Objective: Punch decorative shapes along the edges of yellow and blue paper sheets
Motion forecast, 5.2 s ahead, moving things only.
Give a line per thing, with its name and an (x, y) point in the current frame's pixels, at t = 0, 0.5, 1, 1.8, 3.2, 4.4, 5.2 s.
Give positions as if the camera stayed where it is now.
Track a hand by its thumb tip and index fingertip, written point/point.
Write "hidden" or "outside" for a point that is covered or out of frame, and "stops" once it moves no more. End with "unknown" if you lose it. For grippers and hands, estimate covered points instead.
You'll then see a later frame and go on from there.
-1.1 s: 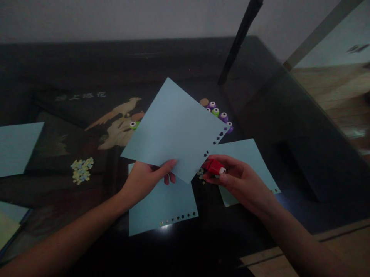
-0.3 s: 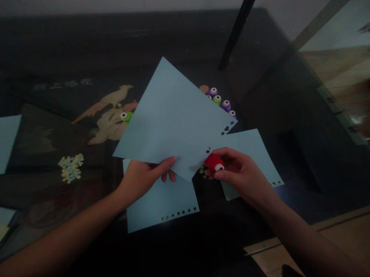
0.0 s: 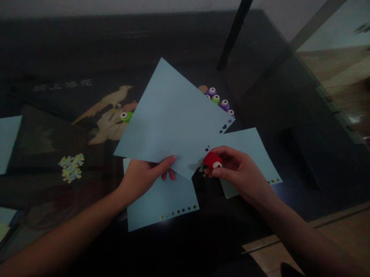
light blue paper sheet: (171, 122) (173, 122) (173, 126) stops
left hand: (175, 159)/(171, 177) (177, 160)/(172, 178) (178, 165)/(174, 182) (176, 166)/(172, 184) stops
right hand: (206, 172)/(208, 157) (205, 172)/(209, 158) (205, 173)/(209, 159) (203, 170)/(210, 165) stops

